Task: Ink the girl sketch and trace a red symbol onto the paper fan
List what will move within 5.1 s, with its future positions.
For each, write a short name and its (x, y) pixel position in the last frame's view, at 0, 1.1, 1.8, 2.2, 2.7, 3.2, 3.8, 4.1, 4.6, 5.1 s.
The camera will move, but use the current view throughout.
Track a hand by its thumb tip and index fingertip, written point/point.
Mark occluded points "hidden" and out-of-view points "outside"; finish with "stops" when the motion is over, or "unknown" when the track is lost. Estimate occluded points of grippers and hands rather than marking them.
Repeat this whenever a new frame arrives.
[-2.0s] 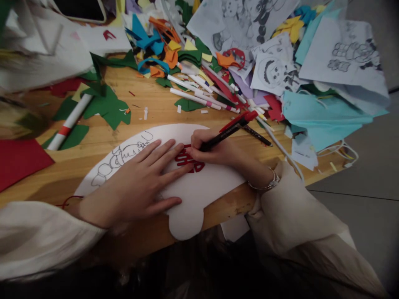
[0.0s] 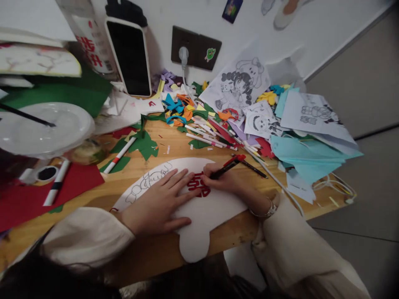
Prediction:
red and black pen: (227, 167) (227, 165) (227, 165) (229, 164) (226, 166) (224, 178) (225, 175) (225, 175) (225, 175) (229, 171)
right hand: (201, 178)/(211, 181) (200, 174)/(210, 178) (201, 177)/(209, 181) (203, 175)/(213, 180) (197, 178)/(208, 183) (195, 190)/(204, 195) (197, 188)/(209, 192) (197, 190)/(206, 194) (198, 190)/(208, 193) (204, 185)/(216, 188)

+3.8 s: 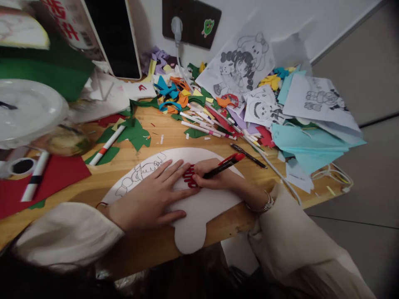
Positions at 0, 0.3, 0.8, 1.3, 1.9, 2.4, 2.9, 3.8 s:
red double-happiness cutout: (190, 176) (190, 176) (192, 176) (194, 176) (192, 176) (192, 175) (186, 165) (149, 137)
red and black pen: (223, 166) (223, 166) (223, 166) (228, 162) (227, 165) (226, 165) (238, 148) (226, 182)
right hand: (193, 180)/(206, 184) (192, 182)/(202, 186) (194, 182)/(205, 185) (201, 177)/(213, 180) (198, 179)/(210, 182) (199, 180)/(210, 183) (209, 157)/(220, 162) (217, 174)/(218, 172)

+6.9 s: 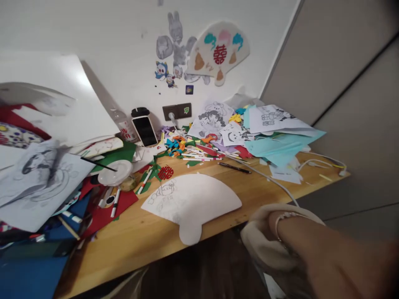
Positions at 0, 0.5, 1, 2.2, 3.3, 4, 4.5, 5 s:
red and black pen: hidden hidden (251, 190) (240, 174) stops

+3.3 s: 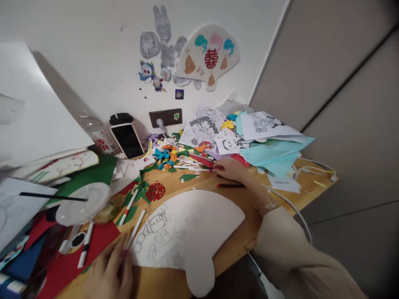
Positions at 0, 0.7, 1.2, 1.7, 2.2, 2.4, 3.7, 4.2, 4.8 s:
white paper fan with girl sketch: (189, 230) (189, 230) (189, 230) (189, 230) (189, 230) (189, 230) (188, 239) (184, 237) (179, 238)
white marker with pink tip: (135, 230) (136, 225) (140, 234) (136, 238) (210, 236) (218, 244) (195, 190) (204, 197) (203, 198)
left hand: (130, 254)/(127, 237) (130, 256)/(128, 239) (137, 252)/(130, 251) (122, 256)/(121, 255) (194, 253)/(201, 243) (197, 258)/(205, 256) outside/(225, 265) (232, 283)/(225, 263) (224, 274)/(225, 263)
right hand: (216, 171)/(214, 170) (204, 183)/(202, 185) (201, 186)/(200, 188) (202, 187)/(198, 188) (195, 257)/(179, 249) (199, 261)/(187, 263) (182, 206)/(189, 202) (187, 207)/(200, 204) (187, 208)/(200, 205)

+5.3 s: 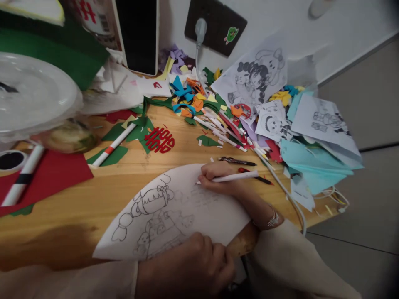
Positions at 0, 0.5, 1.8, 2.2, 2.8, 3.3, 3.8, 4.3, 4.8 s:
white marker with pink tip: (229, 177) (232, 172) (229, 183) (229, 184) (228, 185) (231, 183) (229, 189) (232, 186) (228, 190)
right hand: (199, 178)/(217, 183) (200, 176)/(214, 178) (199, 185)/(214, 188) (199, 187)/(215, 190) (198, 188)/(216, 191) (201, 186)/(219, 190) (198, 192)/(214, 194) (201, 188)/(217, 192) (198, 194)/(215, 195)

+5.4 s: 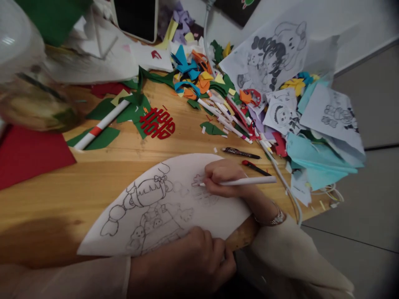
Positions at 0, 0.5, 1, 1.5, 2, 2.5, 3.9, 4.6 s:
white marker with pink tip: (238, 181) (236, 185) (233, 188) (235, 186) (239, 183) (239, 189) (236, 193) (240, 190)
right hand: (203, 183)/(225, 187) (201, 188)/(219, 190) (198, 194)/(214, 195) (202, 193)/(221, 193) (204, 191)/(227, 190) (204, 193)/(224, 195) (202, 199)/(220, 200) (205, 198)/(226, 197)

